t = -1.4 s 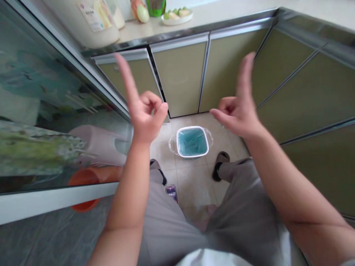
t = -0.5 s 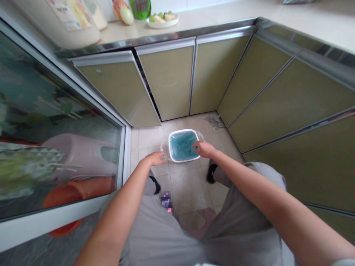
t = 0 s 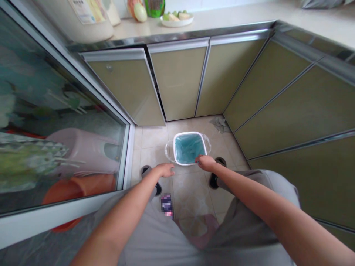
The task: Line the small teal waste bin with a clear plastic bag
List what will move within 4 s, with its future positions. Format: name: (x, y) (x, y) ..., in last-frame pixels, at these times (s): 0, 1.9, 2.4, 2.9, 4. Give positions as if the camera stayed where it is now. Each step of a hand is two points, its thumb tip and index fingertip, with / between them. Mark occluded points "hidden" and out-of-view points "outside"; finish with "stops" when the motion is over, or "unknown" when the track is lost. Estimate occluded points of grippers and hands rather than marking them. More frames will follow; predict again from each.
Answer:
clear plastic bag: (189, 149) (189, 149) (189, 149) (189, 149) (209, 190)
white hinged bin rim: (190, 148) (186, 120) stops
left hand: (174, 174)/(175, 167) (174, 163)/(176, 158) (167, 155)/(163, 151) (171, 149)/(168, 149) (138, 191)/(144, 182)
right hand: (200, 163)/(196, 163) (201, 123)/(200, 111) (211, 144)/(210, 145) (207, 140)/(209, 141) (266, 181)/(261, 183)

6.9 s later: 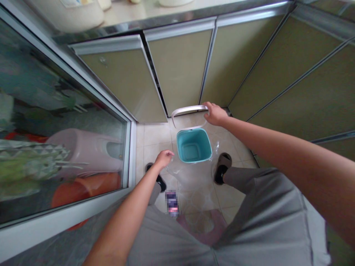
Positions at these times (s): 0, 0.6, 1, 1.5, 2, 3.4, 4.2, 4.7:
white hinged bin rim: (190, 117) (194, 142) stops
left hand: (171, 157)/(174, 155) (175, 157)/(175, 156) (175, 156)/(176, 155) (176, 156)/(177, 155) (175, 156)/(176, 153) (71, 81)/(141, 123) (171, 153)/(169, 147) (173, 157)/(171, 150)
right hand: (205, 115)/(203, 105) (212, 152)/(206, 145) (212, 156)/(205, 142) (210, 157)/(213, 148) (207, 155)/(209, 152) unknown

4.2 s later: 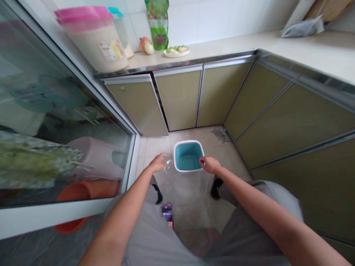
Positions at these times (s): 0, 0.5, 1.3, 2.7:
white hinged bin rim: (189, 156) (190, 156) (186, 137) (186, 131)
left hand: (168, 161)/(166, 156) (170, 165)/(169, 159) (169, 168)/(173, 162) (176, 165)/(171, 161)
right hand: (201, 162)/(201, 164) (196, 172)/(194, 169) (193, 133)/(193, 132) (211, 157)/(211, 159)

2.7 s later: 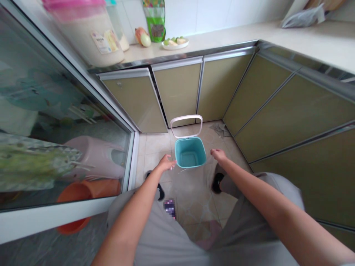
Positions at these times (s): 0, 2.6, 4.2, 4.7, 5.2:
clear plastic bag: (193, 183) (202, 152) (186, 148) (189, 151) (190, 147)
left hand: (177, 161)/(172, 157) (161, 132)/(142, 107) (172, 157)/(168, 140) (178, 147)/(174, 142) (175, 145)/(173, 138)
right hand: (212, 152)/(212, 154) (237, 125)/(240, 89) unknown

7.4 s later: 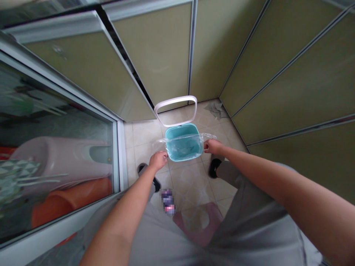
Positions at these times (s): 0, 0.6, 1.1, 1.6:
left hand: (165, 159)/(167, 159) (162, 140)/(162, 139) (162, 133)/(162, 135) (164, 130)/(164, 131)
right hand: (206, 151)/(206, 150) (203, 133)/(201, 127) (197, 126)/(197, 129) (197, 128)/(197, 129)

